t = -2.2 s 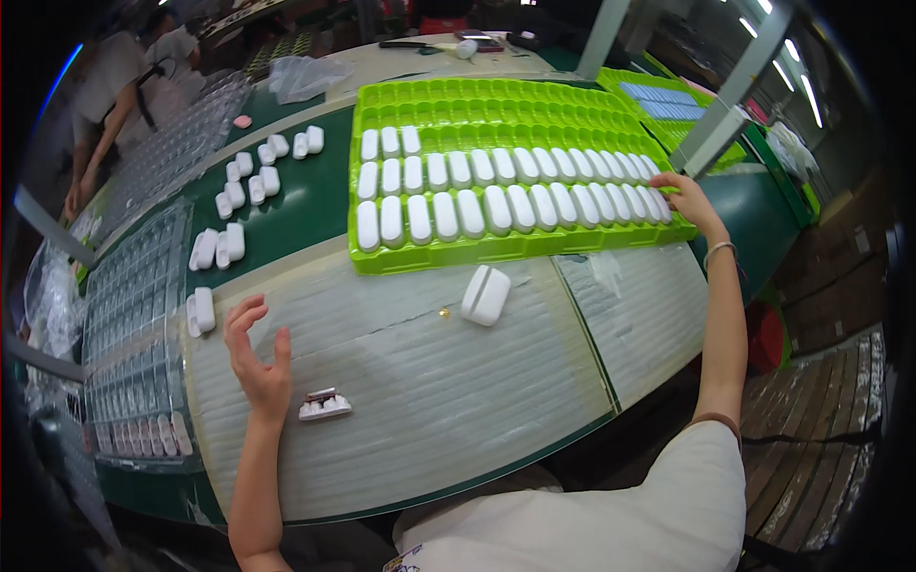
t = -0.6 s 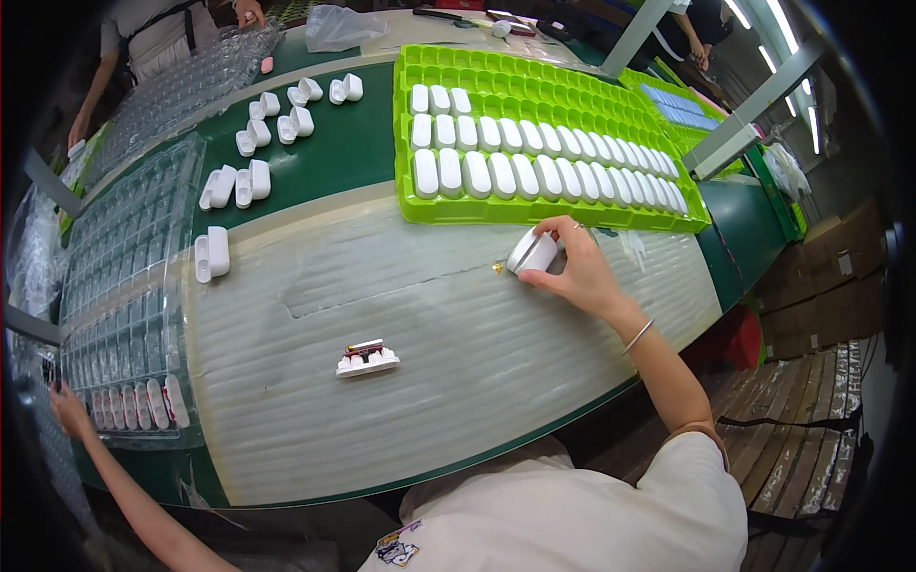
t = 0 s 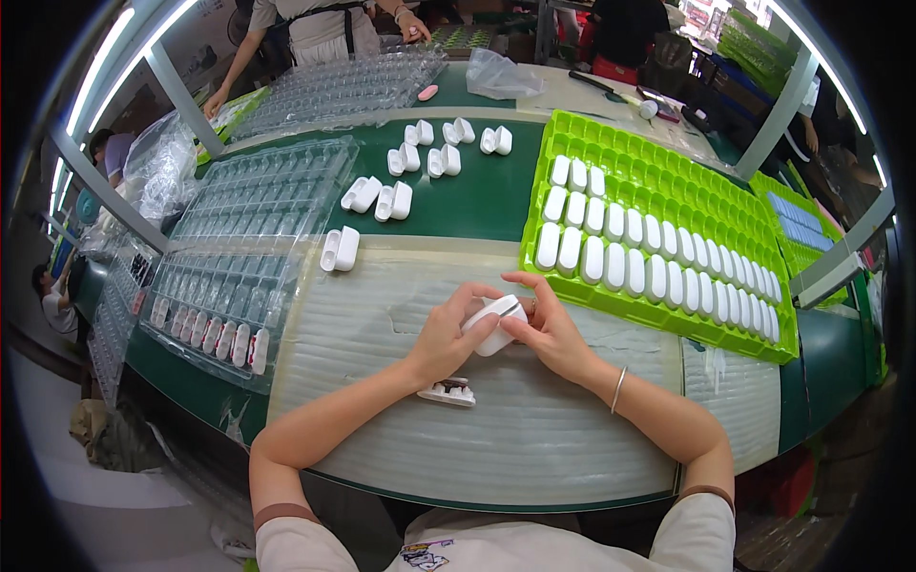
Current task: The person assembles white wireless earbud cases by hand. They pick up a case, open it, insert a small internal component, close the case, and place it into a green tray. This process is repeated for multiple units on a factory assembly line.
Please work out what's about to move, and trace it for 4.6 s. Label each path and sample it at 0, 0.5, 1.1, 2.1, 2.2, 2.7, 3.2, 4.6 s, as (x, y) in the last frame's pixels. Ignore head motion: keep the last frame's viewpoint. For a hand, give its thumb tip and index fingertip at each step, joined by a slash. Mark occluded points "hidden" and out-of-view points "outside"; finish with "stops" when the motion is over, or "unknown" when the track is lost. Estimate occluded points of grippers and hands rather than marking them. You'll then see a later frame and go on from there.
white earbud case: (494, 325) (489, 326) (490, 327) (487, 329) (486, 329) (490, 330) (579, 128) (595, 132)
left hand: (493, 316)/(493, 297) (466, 285)/(489, 290) (468, 296)/(487, 290) (470, 302)/(484, 282) (466, 304)/(484, 285) (475, 300)/(497, 290) (575, 112)/(572, 120) (528, 156)/(533, 161)
right hand: (496, 333)/(500, 284) (504, 332)/(496, 286) (504, 328)/(500, 284) (503, 345)/(497, 284) (502, 353)/(497, 285) (513, 328)/(508, 273) (577, 126)/(579, 112) (597, 119)/(595, 124)

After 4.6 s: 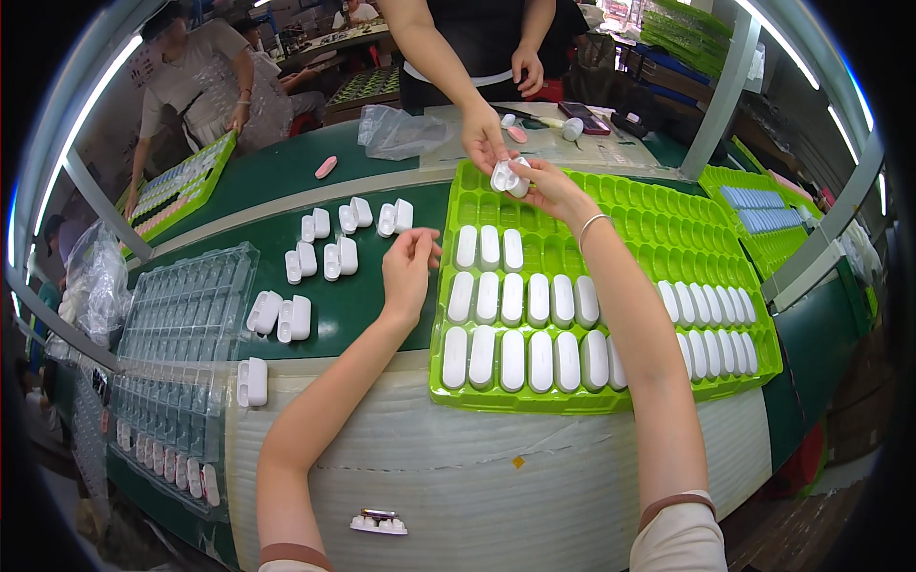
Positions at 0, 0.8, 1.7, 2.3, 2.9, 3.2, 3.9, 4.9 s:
white earbud case: (295, 317) (295, 317) (295, 317) (296, 316) (389, 443) (383, 449) (390, 453) (391, 460)
white insert with circuit board: (124, 436) (124, 436) (125, 433) (90, 414) (338, 428) (322, 431) (346, 452) (373, 451)
left hand: (430, 232)/(439, 234) (456, 245)/(456, 245) (129, 432)/(127, 436) (96, 410)/(92, 408) (355, 431)/(338, 392) (339, 435)/(324, 399) (356, 456)/(334, 424) (365, 456)/(357, 433)

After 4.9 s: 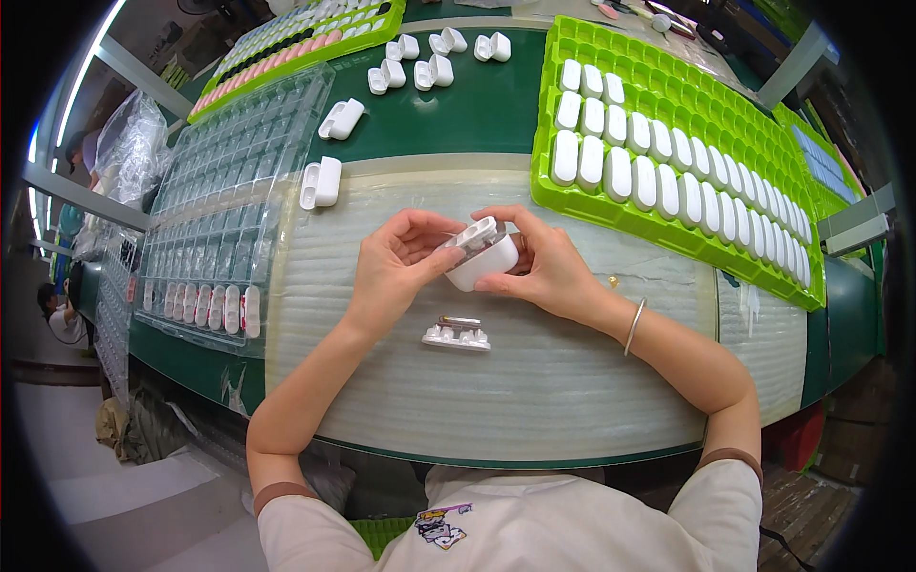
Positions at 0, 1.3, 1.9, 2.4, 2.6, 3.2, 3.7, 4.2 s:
white earbud case: (485, 259) (482, 243) (495, 281) (508, 301) (506, 307) (509, 301) (512, 299) (471, 248)
white insert with circuit board: (474, 237) (393, 237) (493, 294) (499, 311) (502, 322) (514, 321) (511, 319) (475, 237)
left hand: (458, 249)/(451, 225) (397, 240)/(394, 228) (480, 310)/(487, 298) (480, 325)/(489, 313) (480, 331)/(492, 320) (486, 339)/(501, 321) (483, 312)/(495, 298) (463, 281)/(466, 247)
right hand: (481, 287)/(480, 218) (488, 271)/(477, 217) (502, 349)/(462, 246) (505, 380)/(443, 241) (505, 384)/(442, 247) (511, 389)/(445, 238) (505, 387)/(454, 228) (499, 259)/(498, 179)

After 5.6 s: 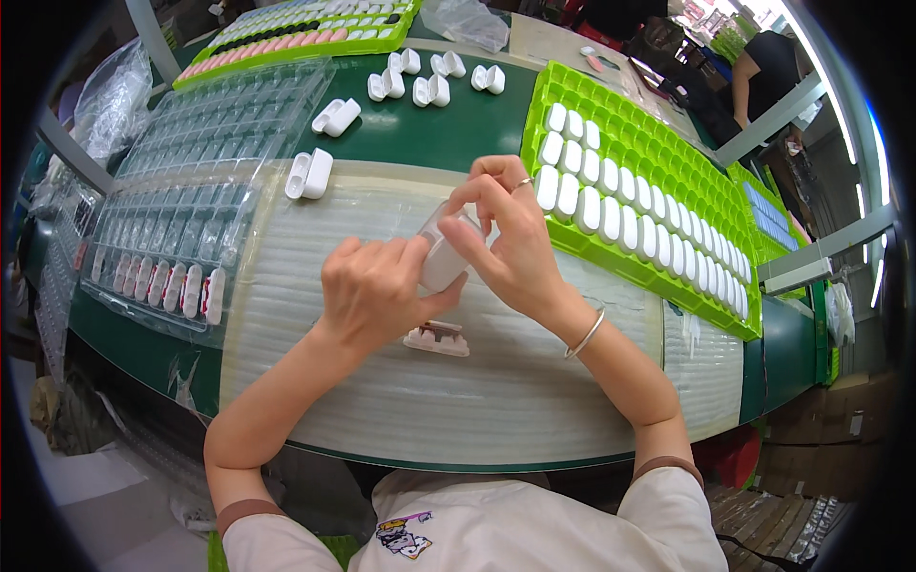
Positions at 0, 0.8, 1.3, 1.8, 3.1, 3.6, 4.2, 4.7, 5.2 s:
white earbud case: (447, 249) (496, 272) (492, 305) (470, 307) (498, 334) (485, 284) (486, 269) (712, 259) (749, 306)
white insert with circuit board: hidden (494, 286) (495, 299) (497, 314) (504, 351) (500, 298) hidden hidden hidden
left hand: (445, 276)/(421, 262) (416, 281)/(416, 269) (461, 336)/(430, 269) (466, 374)/(461, 341) (394, 250)/(375, 237) (470, 329)/(458, 323) (466, 325)/(457, 235) (408, 250)/(402, 207) (398, 242)/(396, 209)
right hand: (451, 223)/(457, 217) (493, 309)/(504, 255) (482, 335)/(517, 244) (475, 344)/(477, 277) (509, 351)/(507, 308) (492, 318)/(496, 246) (482, 294)/(476, 227) (705, 263)/(702, 249) (754, 308)/(744, 292)

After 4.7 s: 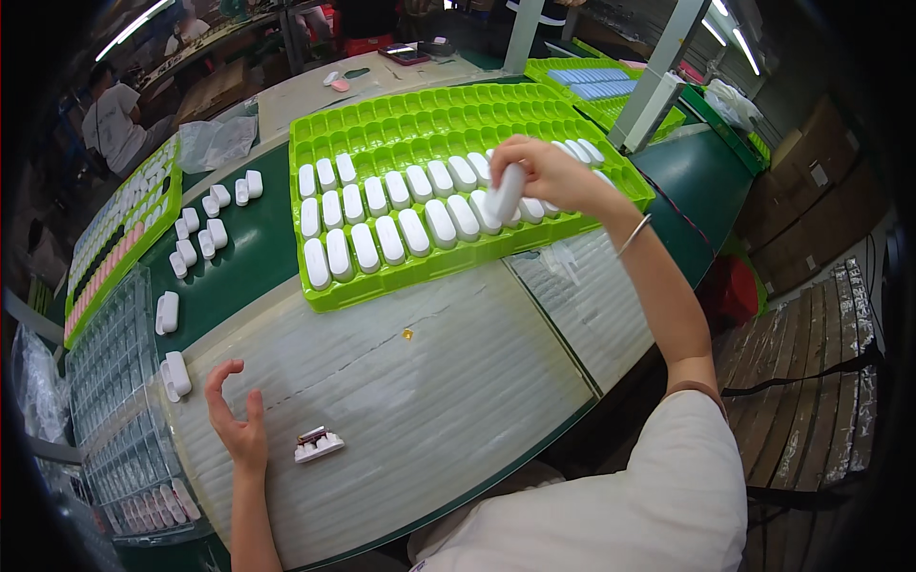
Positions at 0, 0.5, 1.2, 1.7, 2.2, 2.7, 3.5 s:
white earbud case: (505, 193) (620, 180) (611, 197) hidden hidden hidden hidden
left hand: (258, 390)/(232, 362) (249, 389)/(230, 367) (264, 373)/(247, 356) (266, 368)/(259, 356) (238, 369)/(237, 358) (256, 368)/(256, 363) (265, 396)/(262, 392)
right hand: (520, 193)/(502, 185) (630, 176)/(608, 171) (534, 168)/(519, 152) (505, 234)/(490, 222) unknown

